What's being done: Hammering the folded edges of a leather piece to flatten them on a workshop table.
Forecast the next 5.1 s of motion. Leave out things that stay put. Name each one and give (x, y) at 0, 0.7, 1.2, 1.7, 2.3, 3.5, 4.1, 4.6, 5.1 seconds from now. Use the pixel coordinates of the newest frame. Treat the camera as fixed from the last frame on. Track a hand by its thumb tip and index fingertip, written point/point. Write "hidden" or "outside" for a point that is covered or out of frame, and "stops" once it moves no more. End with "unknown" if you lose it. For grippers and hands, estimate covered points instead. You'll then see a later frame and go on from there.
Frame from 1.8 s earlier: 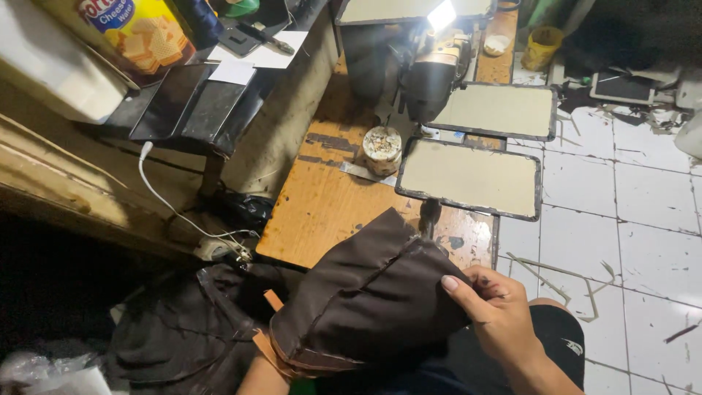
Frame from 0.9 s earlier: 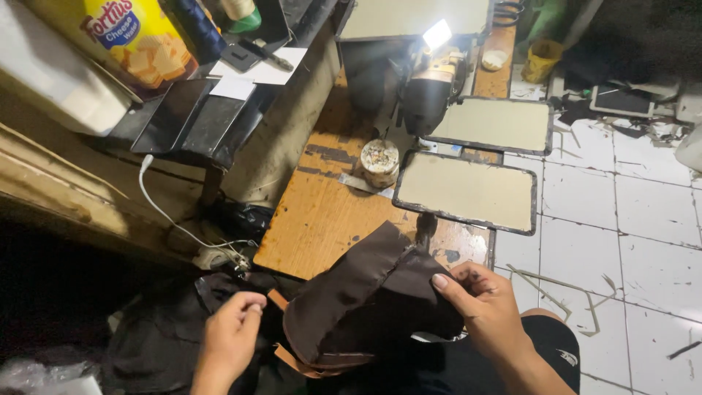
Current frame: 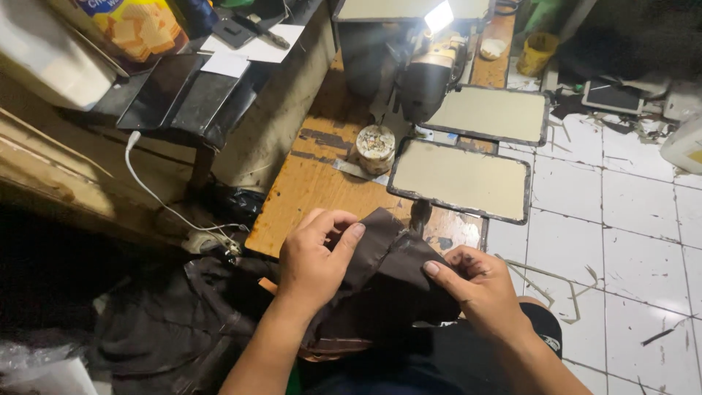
dark brown leather piece with fabric lining: (378, 287) (372, 277) (368, 275) (374, 275) (378, 273) (383, 271) stops
left hand: (358, 228)/(356, 223) (403, 263)/(391, 224) (405, 265)/(390, 221) (406, 261)/(403, 247) (406, 263)/(403, 248) (408, 236)/(403, 236) (414, 259)/(406, 247) (418, 273)/(402, 246) (423, 278)/(401, 247)
right hand: (430, 265)/(441, 279) (437, 254)/(438, 232) (414, 248)/(408, 242) (418, 250)/(412, 244) (412, 235)/(413, 234) (412, 241)/(412, 237) (410, 242)/(411, 237) (402, 242)/(412, 238) (401, 239)/(406, 237)

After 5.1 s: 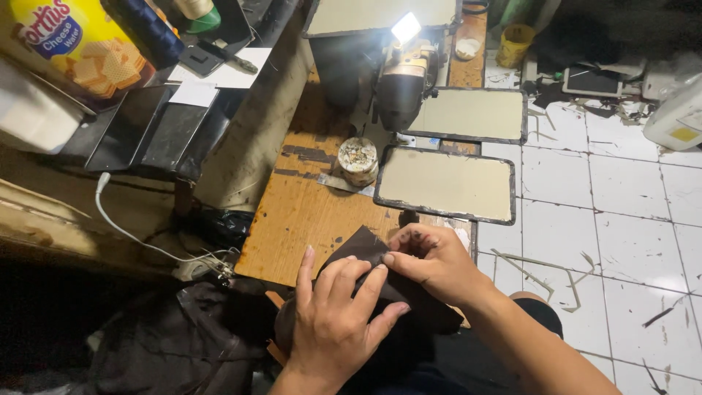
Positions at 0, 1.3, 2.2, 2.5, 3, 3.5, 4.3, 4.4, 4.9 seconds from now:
dark brown leather piece with fabric lining: (371, 294) (363, 298) (369, 308) (362, 307) (336, 295) (333, 264) (350, 298) (349, 297) (345, 287)
left hand: (407, 299)/(383, 269) (398, 310)/(378, 276) (352, 288)/(336, 282) (327, 263)/(319, 264) (280, 191)/(277, 200) (284, 133)/(279, 145) (344, 226)/(337, 232) (346, 222)/(338, 224) (396, 292)/(378, 258)
right hand: (386, 256)/(390, 254) (386, 248)/(390, 254) (444, 314)/(450, 323) (429, 331)/(418, 308) (433, 349)/(442, 352) (416, 350)/(425, 357) (410, 308)/(421, 304) (406, 310)/(428, 320) (407, 323)/(429, 335)

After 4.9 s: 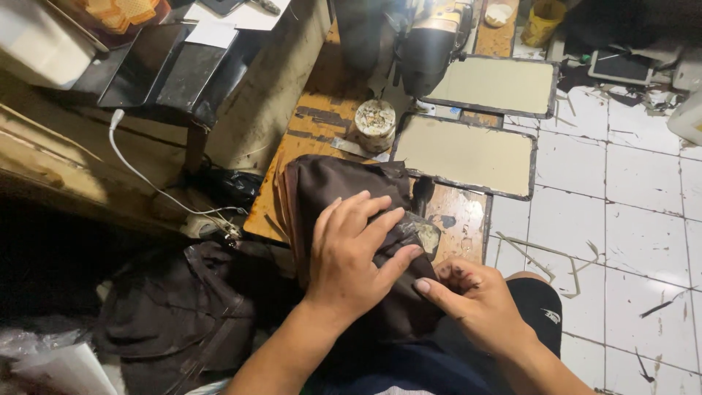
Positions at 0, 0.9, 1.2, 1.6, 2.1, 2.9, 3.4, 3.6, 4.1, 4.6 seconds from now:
left hand: (415, 248)/(400, 213) (416, 256)/(401, 204) (418, 257)/(402, 203) (416, 257)/(401, 202) (418, 255)/(402, 202) (406, 247)/(396, 232) (408, 249)/(399, 240) (410, 250)/(403, 242) (405, 253)/(389, 240) (395, 248)/(391, 244)
right hand: (421, 282)/(442, 295) (423, 247)/(425, 241) (419, 245)/(415, 221) (405, 237)/(410, 212) (432, 217)/(425, 207) (422, 242)/(416, 226) (422, 243)/(421, 233) (423, 242)/(426, 235) (426, 243)/(414, 225) (424, 244)/(417, 232)

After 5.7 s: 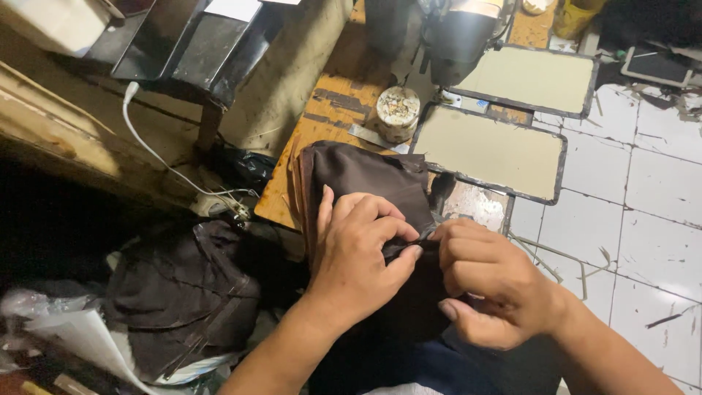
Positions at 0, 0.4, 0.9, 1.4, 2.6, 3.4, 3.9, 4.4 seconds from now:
left hand: (418, 250)/(414, 241) (403, 238)/(402, 240) (408, 236)/(405, 238) (409, 239)/(404, 239) (411, 239)/(407, 238) (415, 255)/(411, 251) (424, 254)/(420, 244) (427, 245)/(420, 243)
right hand: (447, 303)/(460, 299) (460, 274)/(459, 277) (469, 276)/(463, 280) (474, 284)/(469, 287) (450, 288)/(449, 284) (461, 307)/(460, 298) (442, 257)/(450, 247) (447, 259)/(452, 248)

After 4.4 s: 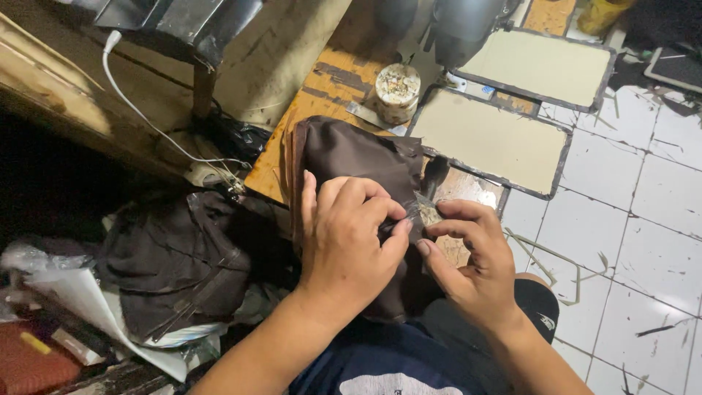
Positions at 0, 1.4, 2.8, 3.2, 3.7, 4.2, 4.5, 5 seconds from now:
dark brown leather piece with fabric lining: (366, 219) (351, 214) (355, 220) (349, 219) (346, 223) (352, 225) stops
left hand: (405, 225)/(397, 223) (391, 210)/(388, 217) (385, 224)/(386, 221) (385, 224)/(385, 223) (386, 220)/(384, 224) (387, 221)/(389, 215) (396, 219)/(395, 214) (396, 216)/(396, 212)
right hand: (426, 242)/(433, 232) (398, 214)/(401, 218) (402, 233)/(403, 238) (408, 228)/(408, 239) (408, 230)/(408, 239) (409, 226)/(409, 236) (413, 224)/(415, 227) (423, 221)/(418, 226)

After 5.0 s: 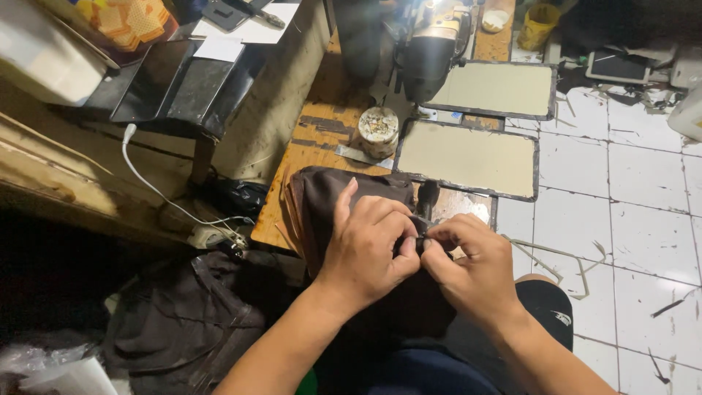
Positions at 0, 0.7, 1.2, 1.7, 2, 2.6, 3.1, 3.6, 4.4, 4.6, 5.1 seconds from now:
dark brown leather piece with fabric lining: (371, 255) (373, 257) (376, 257) (378, 257) (378, 257) (380, 259) (382, 260) (385, 262) (379, 259) stops
left hand: (410, 242)/(409, 239) (411, 241)/(409, 240) (412, 242)/(408, 241) (411, 243)/(410, 242) (415, 251)/(410, 236) (417, 243)/(421, 223) (418, 247)/(418, 218) (418, 248)/(421, 221) (403, 244)/(413, 209) stops
right hand: (434, 242)/(430, 247) (431, 241)/(430, 242) (430, 242)/(436, 244) (435, 241)/(436, 241) (432, 247)/(433, 245) (431, 247)/(429, 246) (435, 247)/(452, 240) (438, 246)/(446, 236) (422, 241)/(418, 235) (422, 247)/(421, 238) (415, 241)/(419, 242)

